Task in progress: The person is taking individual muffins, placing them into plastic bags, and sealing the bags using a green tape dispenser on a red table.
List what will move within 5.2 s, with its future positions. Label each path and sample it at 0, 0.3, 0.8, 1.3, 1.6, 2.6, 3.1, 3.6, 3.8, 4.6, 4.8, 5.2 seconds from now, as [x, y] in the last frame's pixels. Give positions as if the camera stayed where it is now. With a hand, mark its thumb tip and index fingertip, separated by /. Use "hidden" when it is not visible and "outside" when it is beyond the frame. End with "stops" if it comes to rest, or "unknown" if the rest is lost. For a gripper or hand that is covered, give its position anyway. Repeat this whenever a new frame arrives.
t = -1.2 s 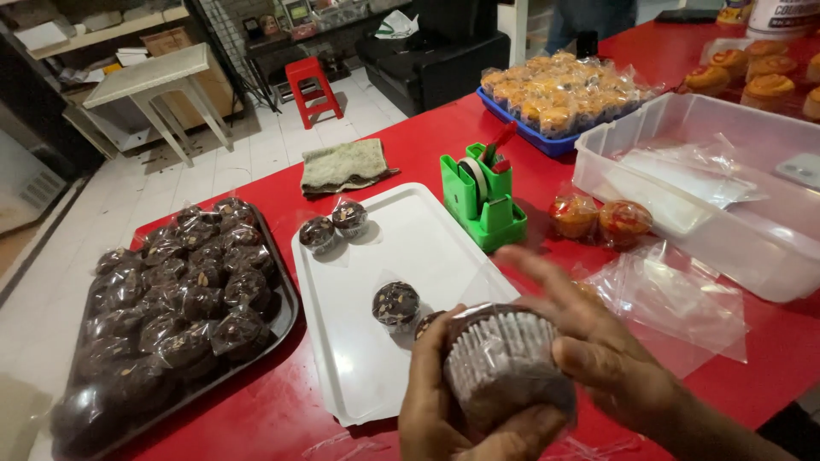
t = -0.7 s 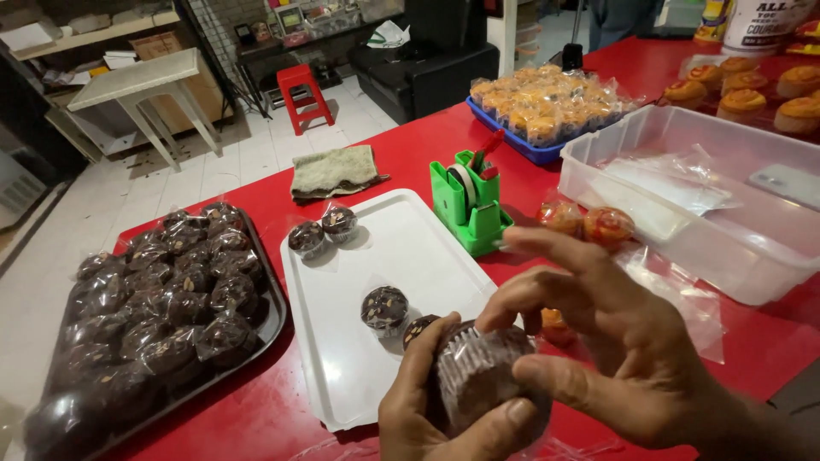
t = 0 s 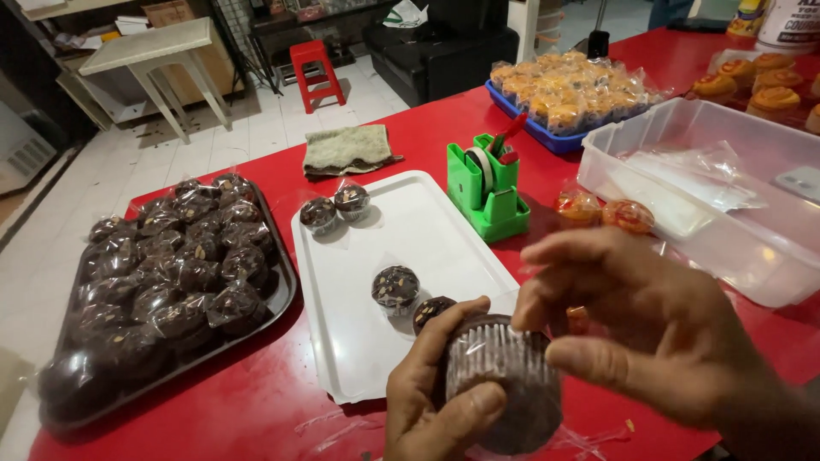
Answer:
chocolate muffin in clear plastic bag: [502, 382] [500, 394] [458, 323] [468, 324] [521, 318] [534, 362] [508, 362] [506, 359] [502, 359] [501, 349] [496, 346] [491, 340]
left hand: [495, 399]/[488, 301] [455, 376]/[488, 313] [398, 315]/[440, 270] [470, 342]/[432, 276] [479, 339]/[449, 280] [545, 387]/[539, 386] [495, 345]/[493, 292] [508, 335]/[503, 316] [509, 334]/[503, 320] [531, 362]/[501, 313] [525, 363]/[494, 309] [512, 356]/[485, 300]
right hand: [556, 349]/[530, 261] [539, 361]/[533, 295] [523, 356]/[549, 231] [536, 362]/[566, 217] [525, 368]/[577, 234] [531, 457]/[530, 265] [501, 423]/[532, 281] [552, 377]/[593, 379] [527, 367]/[587, 359] [536, 363]/[566, 366] [533, 365]/[566, 362] [532, 361]/[555, 364]

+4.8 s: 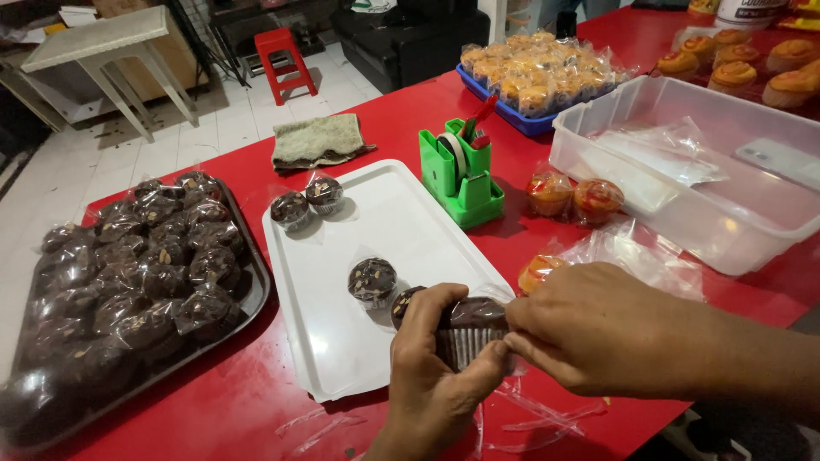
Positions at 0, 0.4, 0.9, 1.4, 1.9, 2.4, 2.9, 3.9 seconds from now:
chocolate muffin in clear plastic bag: [473, 332] [467, 325] [460, 326] [452, 324] [451, 329] [462, 324] [473, 309] [502, 377]
left hand: [501, 347]/[469, 294] [489, 340]/[460, 286] [477, 329]/[440, 286] [469, 333]/[434, 286] [467, 342]/[422, 281] [462, 345]/[442, 280] [408, 281]/[475, 256] [474, 376]/[477, 322]
right hand: [511, 347]/[543, 342] [510, 344]/[533, 345] [503, 329]/[527, 328] [513, 315]/[512, 313] [501, 317]/[508, 318] [499, 317]/[481, 259] [504, 373]/[477, 250] [533, 436]/[476, 300]

